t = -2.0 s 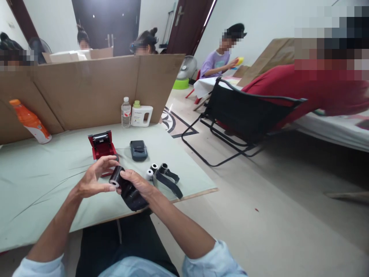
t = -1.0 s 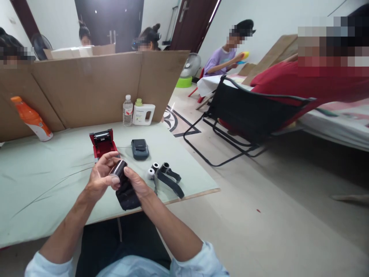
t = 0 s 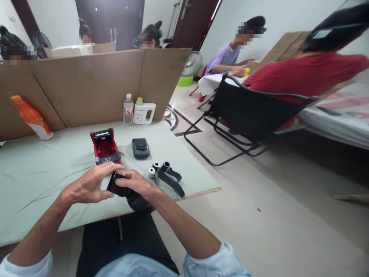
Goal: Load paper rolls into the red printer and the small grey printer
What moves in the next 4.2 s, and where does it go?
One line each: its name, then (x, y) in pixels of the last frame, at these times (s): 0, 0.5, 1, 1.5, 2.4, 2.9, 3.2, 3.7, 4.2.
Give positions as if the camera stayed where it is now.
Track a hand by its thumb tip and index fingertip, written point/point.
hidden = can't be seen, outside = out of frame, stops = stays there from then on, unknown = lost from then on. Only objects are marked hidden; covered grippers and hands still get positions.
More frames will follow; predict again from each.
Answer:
large black paper roll: (115, 183) (115, 189) (116, 203) (113, 202) (112, 194) (114, 194) (113, 193) (114, 190) (114, 199)
left hand: (114, 195)/(124, 168) (115, 201)/(117, 170) (114, 219)/(116, 182) (107, 206)/(124, 189) (112, 204)/(124, 180) (112, 205)/(112, 169) (112, 201)/(124, 179) (111, 203)/(112, 170) (107, 202)/(126, 183)
right hand: (116, 181)/(116, 186) (118, 185)/(114, 192) (120, 199)/(114, 205) (111, 196)/(109, 199) (111, 192)/(111, 195) (119, 190)/(110, 196) (112, 190)/(111, 192) (118, 187)/(111, 193) (111, 193)/(109, 193)

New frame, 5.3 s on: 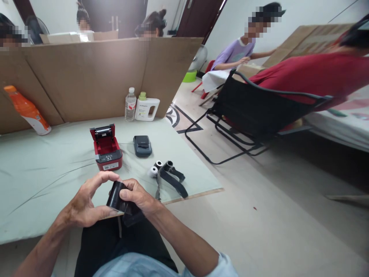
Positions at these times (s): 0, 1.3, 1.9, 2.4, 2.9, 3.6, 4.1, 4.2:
large black paper roll: (116, 197) (107, 189) (110, 179) (107, 148) (106, 150) stops
left hand: (116, 212)/(117, 180) (104, 194)/(101, 185) (99, 186)/(110, 174) (100, 150)/(106, 145) (98, 150)/(105, 147) (94, 145)/(99, 144) (94, 142)/(94, 134) (95, 150)/(95, 139)
right hand: (119, 193)/(113, 198) (110, 193)/(109, 193) (115, 178)/(113, 184) (108, 152)/(106, 151) (112, 161)/(111, 152) (112, 165)/(110, 158) stops

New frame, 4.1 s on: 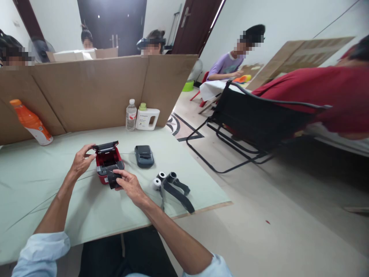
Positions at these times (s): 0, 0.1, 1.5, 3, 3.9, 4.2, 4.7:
red printer: (109, 164) (110, 164) (108, 162) (108, 163) (79, 166) (66, 170) (64, 168)
left hand: (96, 154)/(97, 145) (97, 161)/(98, 150) (103, 178)/(100, 164) (105, 178)/(103, 163) (77, 180)/(68, 159) (68, 182)/(51, 165) (71, 179)/(55, 170)
right hand: (114, 180)/(112, 172) (114, 180)/(112, 172) (115, 181)/(113, 172) (116, 180)/(114, 159) (85, 184)/(86, 161) (71, 188)/(72, 163) (69, 188)/(76, 163)

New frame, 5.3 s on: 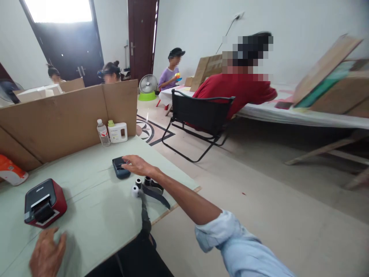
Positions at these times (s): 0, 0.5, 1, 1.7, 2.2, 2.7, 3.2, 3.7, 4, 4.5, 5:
small grey printer: (121, 168) (121, 169) (94, 188) (96, 188) (95, 185) (94, 184) (96, 185) (96, 185) stops
left hand: (63, 229)/(58, 228) (122, 180)/(118, 171) (95, 200)/(90, 190) (87, 190)/(88, 183) (86, 183)/(85, 176) (87, 184)/(85, 174) (88, 186)/(87, 176) (88, 187)/(86, 177) stops
right hand: (122, 167)/(121, 161) (120, 169)/(126, 172) (97, 188)/(99, 189) (103, 198)/(102, 187) (128, 225)/(129, 222) (105, 212)/(104, 194) (125, 232)/(127, 230) (136, 220)/(135, 215) (104, 205)/(107, 187) (101, 198)/(103, 182) (102, 198)/(103, 183)

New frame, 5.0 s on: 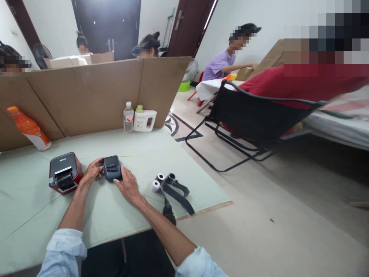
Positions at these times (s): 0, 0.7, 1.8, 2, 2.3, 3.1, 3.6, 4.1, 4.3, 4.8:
small black paper roll: (171, 178) (171, 178) (171, 178) (171, 178) (171, 178) (171, 178) (171, 178) (174, 172) stops
small white paper roll: hidden hidden (112, 163) (112, 163) (113, 162) (105, 158) (121, 155) (145, 169) (146, 173) (139, 172)
left hand: (104, 168)/(105, 157) (105, 168)/(104, 156) (105, 158)/(103, 156) (106, 164)/(105, 160) (110, 166)/(110, 163) (107, 157)/(108, 158) (121, 145)/(119, 150) (146, 168)/(143, 171) (146, 175)/(144, 175) (137, 176)/(143, 171)
right hand: (116, 180)/(119, 165) (117, 180)/(121, 166) (116, 180)/(119, 165) (116, 180)/(119, 165) (115, 179)/(119, 165) (114, 177)/(119, 162) (147, 177)/(142, 167) (175, 179)/(172, 172) (175, 178)/(172, 175) (173, 175)/(173, 176)

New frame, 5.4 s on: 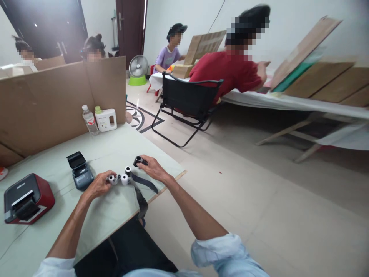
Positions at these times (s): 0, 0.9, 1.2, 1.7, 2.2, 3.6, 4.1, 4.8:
small black paper roll: (138, 161) (94, 178) (80, 177) (84, 185) (87, 192) (83, 174) stops
small white paper roll: (112, 179) (97, 188) (86, 194) stops
left hand: (109, 184)/(117, 178) (88, 181)/(91, 177) (72, 182)/(75, 176) (82, 189)/(82, 183) (83, 196)/(86, 190) (76, 178)/(80, 171) (77, 178)/(81, 172) (74, 173)/(67, 163)
right hand: (138, 164)/(138, 165) (99, 181)/(94, 177) (94, 182)/(86, 179) (88, 184)/(86, 181) (91, 194)/(90, 189) (87, 182)/(80, 181) (86, 182)/(80, 181) (83, 190)/(82, 189)

